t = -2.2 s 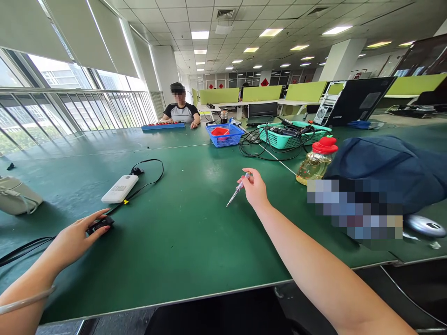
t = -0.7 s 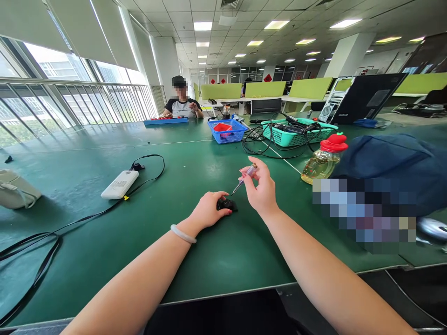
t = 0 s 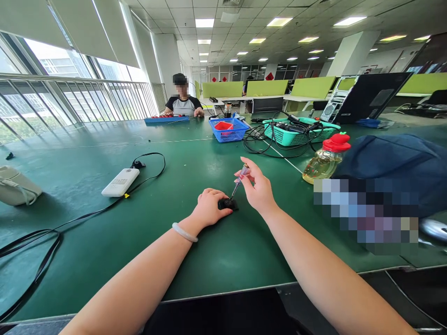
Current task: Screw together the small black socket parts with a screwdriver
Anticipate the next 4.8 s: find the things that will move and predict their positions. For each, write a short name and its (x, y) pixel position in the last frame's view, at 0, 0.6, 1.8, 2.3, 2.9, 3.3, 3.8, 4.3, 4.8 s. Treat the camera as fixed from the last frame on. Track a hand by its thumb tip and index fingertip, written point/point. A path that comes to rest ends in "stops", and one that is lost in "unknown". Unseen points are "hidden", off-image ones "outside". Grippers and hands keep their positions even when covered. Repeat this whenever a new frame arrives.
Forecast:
right hand: (241, 175)/(239, 158) (244, 171)/(249, 159) (245, 172)/(246, 160) (243, 171)/(247, 160) (244, 171)/(249, 160) (242, 173)/(246, 162) stops

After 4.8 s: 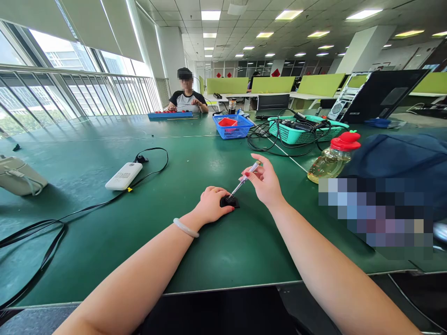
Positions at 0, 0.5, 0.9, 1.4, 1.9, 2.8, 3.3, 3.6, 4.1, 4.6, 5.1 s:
right hand: (245, 171)/(250, 156) (248, 169)/(248, 155) (245, 169)/(246, 153) (244, 169)/(247, 156) (248, 166)/(250, 156) (251, 167)/(253, 155) (246, 167)/(249, 157) (246, 167)/(250, 158) (245, 170)/(252, 160) (238, 175)/(244, 173) (234, 181)/(239, 186)

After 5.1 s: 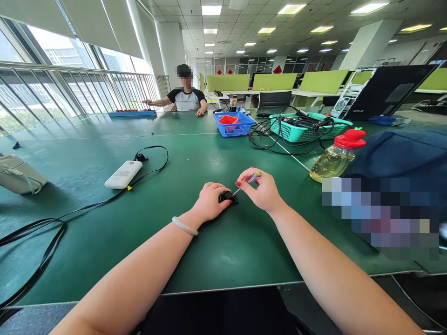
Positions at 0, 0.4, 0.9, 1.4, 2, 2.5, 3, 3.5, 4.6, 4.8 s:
clear-handled screwdriver: (247, 183) (249, 183) (248, 184) (251, 181) (252, 185) (255, 185) (255, 185) (255, 184) stops
right hand: (235, 180)/(240, 185) (239, 178)/(242, 183) (240, 181)/(243, 186) (246, 172)/(247, 170) (249, 171)/(253, 190) (255, 170)/(259, 187) (258, 168)/(261, 186) (258, 174)/(257, 183) (257, 166)/(258, 179) (258, 169)/(259, 179)

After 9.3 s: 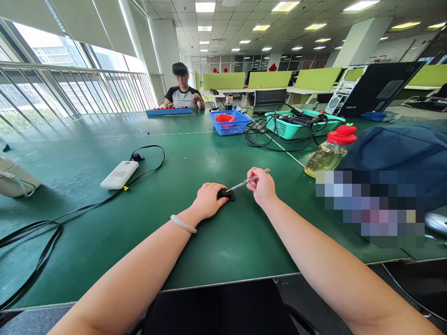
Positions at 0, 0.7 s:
right hand: (252, 173)/(251, 180) (259, 165)/(258, 173)

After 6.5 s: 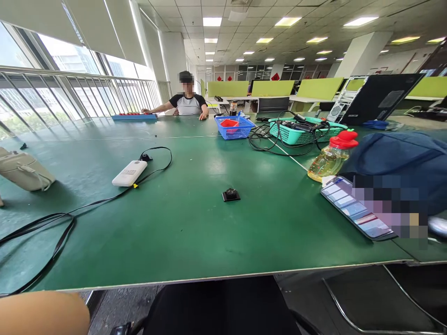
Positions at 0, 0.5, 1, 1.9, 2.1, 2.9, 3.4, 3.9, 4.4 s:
clear-handled screwdriver: hidden hidden hidden (249, 187) (244, 196) (239, 205) (247, 187) (249, 178) (251, 177)

